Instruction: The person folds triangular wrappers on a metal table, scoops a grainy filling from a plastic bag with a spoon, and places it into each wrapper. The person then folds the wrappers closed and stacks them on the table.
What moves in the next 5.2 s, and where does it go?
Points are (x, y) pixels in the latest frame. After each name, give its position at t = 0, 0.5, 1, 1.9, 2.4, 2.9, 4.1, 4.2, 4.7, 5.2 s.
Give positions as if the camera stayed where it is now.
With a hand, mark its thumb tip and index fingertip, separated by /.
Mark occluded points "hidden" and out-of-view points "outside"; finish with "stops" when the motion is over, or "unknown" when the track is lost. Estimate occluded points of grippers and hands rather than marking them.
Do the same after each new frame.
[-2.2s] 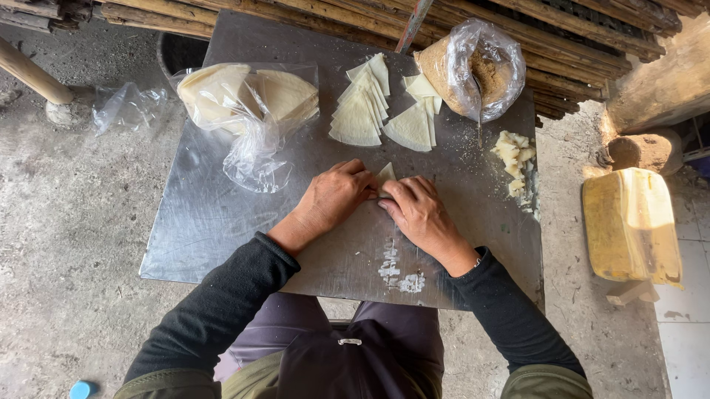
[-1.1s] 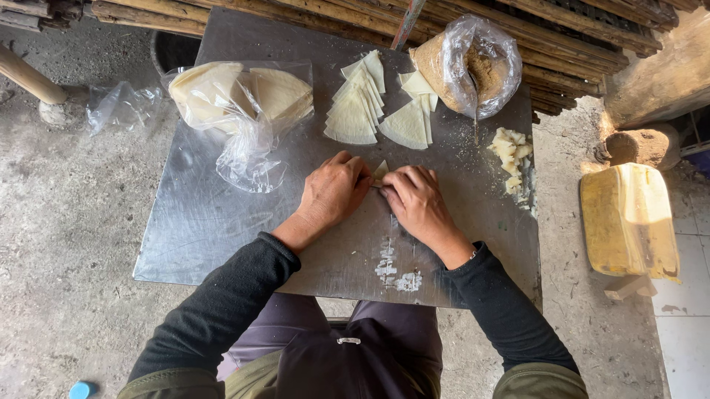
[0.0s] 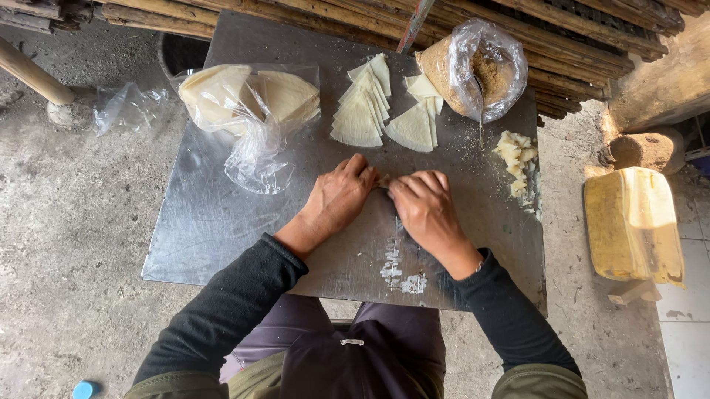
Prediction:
triangular pastry wrapper: (383, 182) (383, 169) (416, 214) hidden hidden hidden hidden hidden hidden hidden
triangular pastry wrapper: (355, 125) (355, 125) (355, 125) (355, 125) (356, 122) (373, 109) (391, 183) stops
metal spoon: (481, 111) (481, 111) (481, 111) (481, 111) (481, 111) (481, 111) (481, 111) (481, 111) (500, 101) (511, 102)
left hand: (371, 180)/(369, 173) (365, 177)/(374, 162) (342, 153)/(345, 135) (338, 149)/(334, 130) (339, 147)/(342, 129) (346, 153)/(341, 131) (368, 182)/(363, 170) (370, 182)/(364, 170) (369, 192)/(364, 177) (370, 190)/(365, 177)
right hand: (391, 192)/(391, 180) (386, 184)/(391, 150) (437, 231)/(430, 221) (346, 346)/(342, 336) (355, 164)/(358, 138) (385, 103)/(385, 104) (431, 163)/(449, 141) (459, 159)/(488, 129) (504, 116)/(507, 106) (527, 114)/(524, 107)

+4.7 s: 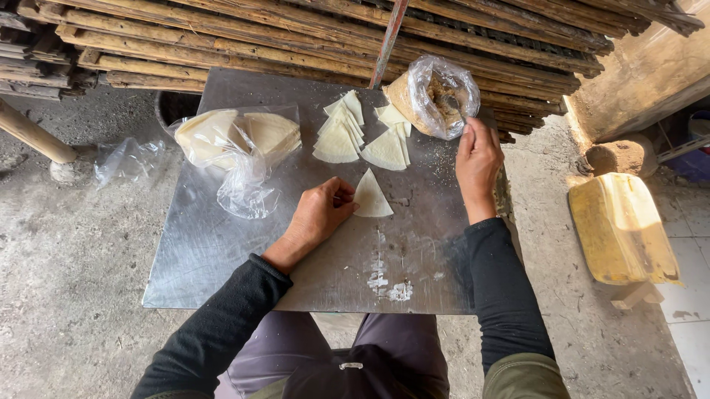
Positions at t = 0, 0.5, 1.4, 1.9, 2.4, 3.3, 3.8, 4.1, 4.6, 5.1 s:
metal spoon: (463, 115) (473, 115) (411, 197) (402, 199) (482, 116) (448, 125) stops
left hand: (355, 206)/(349, 193) (355, 203)/(349, 192) (348, 199)/(346, 190) (345, 199)/(344, 189) (346, 194)/(344, 186) (357, 203)/(355, 190) (359, 205)/(358, 197) (359, 204)/(359, 197) (360, 216)/(362, 201) (363, 209)/(360, 200)
right hand: (469, 128)/(471, 119) (489, 125)/(486, 119) (441, 204)/(432, 196) (433, 214)/(427, 205) (505, 135)/(501, 127) (391, 209)/(386, 204) (387, 203)/(374, 195) (375, 206)/(373, 199) stops

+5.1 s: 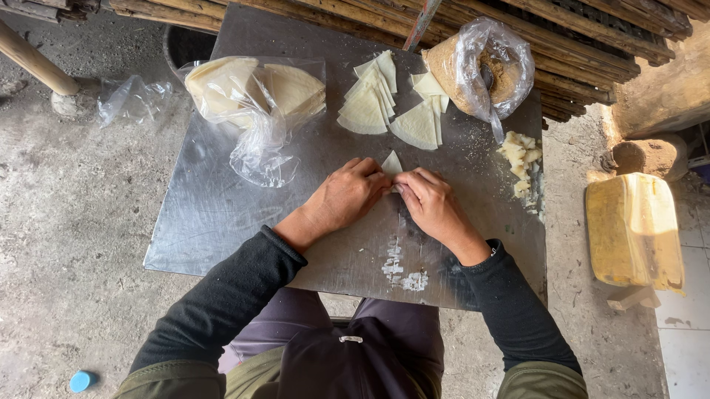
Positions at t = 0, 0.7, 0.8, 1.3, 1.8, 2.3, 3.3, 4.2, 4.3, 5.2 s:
triangular pastry wrapper: (392, 172) (392, 170) (391, 169) (390, 168) (390, 167) (390, 164) (384, 167) (389, 313) (359, 341) hidden
left hand: (386, 192)/(384, 182) (381, 191)/(382, 177) (383, 185)/(378, 173) (382, 175)/(376, 170) (381, 170)/(375, 166) (382, 170)/(377, 164) (375, 166)/(376, 150) (335, 129)/(329, 117) (339, 132)/(326, 114) (349, 120)/(340, 119)
right hand: (399, 187)/(398, 182) (394, 185)/(396, 181) (393, 184)/(397, 180) (391, 182)/(394, 176) (391, 178)/(394, 172) (396, 170)/(397, 163) (386, 189)/(392, 165) (401, 309)/(394, 303) (373, 338)/(368, 333) (357, 170)/(371, 159)

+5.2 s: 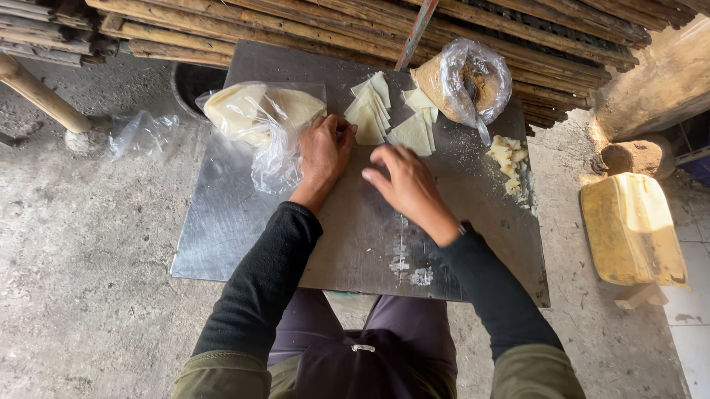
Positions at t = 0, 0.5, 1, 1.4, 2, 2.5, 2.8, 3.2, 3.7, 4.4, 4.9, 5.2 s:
triangular pastry wrapper: (365, 124) (380, 106) (402, 134) (380, 169) (382, 176) stops
metal spoon: (478, 115) (478, 115) (478, 115) (478, 115) (473, 113) (492, 107) (510, 105) (516, 111) (431, 180) (404, 188) (468, 153) (496, 102)
left hand: (352, 128)/(344, 128) (356, 137)/(352, 123) (356, 138)/(352, 136) (367, 155)/(357, 163) (364, 180)/(360, 166) (362, 180)/(361, 167) (362, 179)/(360, 168) (361, 178)/(358, 169) (359, 176)/(358, 167) (357, 175)/(359, 165) (359, 173)/(362, 164) (366, 172)/(367, 164)
right hand: (365, 172)/(376, 160) (387, 107)/(391, 107) (412, 133)/(411, 120) (382, 191)/(378, 181) (462, 139)/(480, 117) (503, 111)/(503, 104) (528, 111)/(523, 106) (544, 121)/(538, 118) (460, 183)/(452, 179) (419, 214)/(417, 203) (493, 178)/(488, 168) (502, 113)/(513, 97)

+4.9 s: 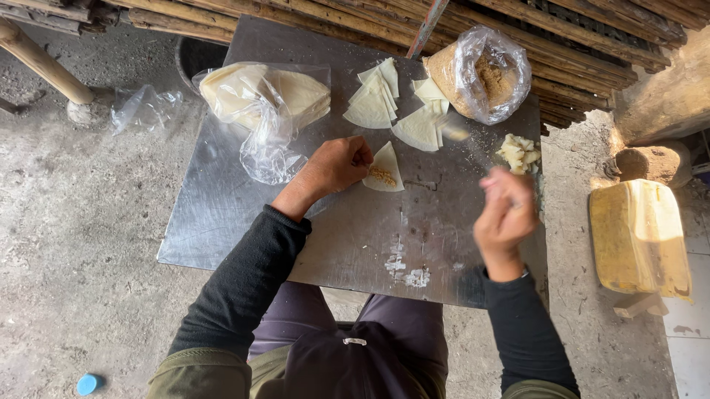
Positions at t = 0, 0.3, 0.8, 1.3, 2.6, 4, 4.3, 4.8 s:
metal spoon: (477, 157) (512, 105) (486, 113) stops
left hand: (363, 169)/(366, 160) (370, 169)/(371, 160) (373, 175)/(372, 163) (374, 175)/(374, 164) (380, 170)/(377, 167) (380, 168)/(376, 164) stops
right hand: (502, 186)/(498, 175) (518, 117)/(531, 100) (406, 201)/(404, 185) (398, 188)/(391, 178) (392, 182)/(393, 173) (388, 180)/(390, 175) (390, 173)/(392, 164) (394, 172)/(394, 160)

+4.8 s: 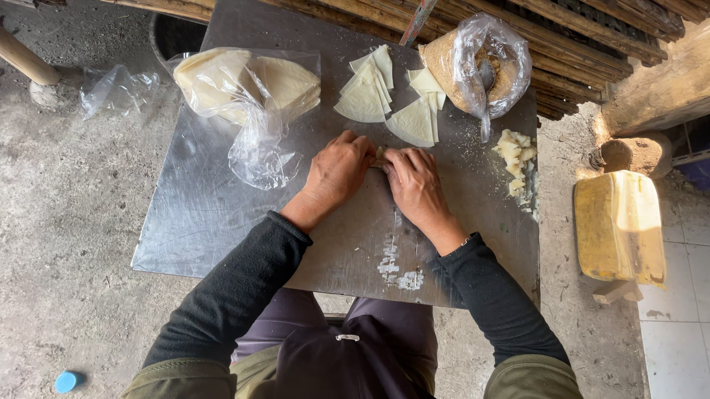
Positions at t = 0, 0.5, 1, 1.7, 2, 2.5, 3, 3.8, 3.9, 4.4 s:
triangular pastry wrapper: (378, 160) (379, 177) (379, 159) (368, 364) hidden hidden hidden hidden hidden hidden
triangular pastry wrapper: (359, 102) (359, 102) (359, 102) (359, 102) (359, 102) (359, 102) (361, 92) (418, 53) (417, 73) (379, 167)
left hand: (371, 158)/(368, 153) (369, 175)/(364, 170) (364, 160)/(365, 148) (346, 125)/(341, 120) (343, 128)/(338, 112) (346, 123)/(343, 104) (348, 120)/(346, 93) (351, 128)/(343, 101) (348, 124)/(344, 107) (367, 155)/(357, 158)
right hand: (386, 168)/(387, 155) (382, 195)/(383, 177) (376, 175)/(382, 138) (384, 368)/(373, 353) (356, 280)/(360, 274) (365, 341)/(352, 323) (361, 115)/(362, 105) (420, 48)/(422, 47) (427, 64)/(430, 65) (370, 191)/(371, 180)

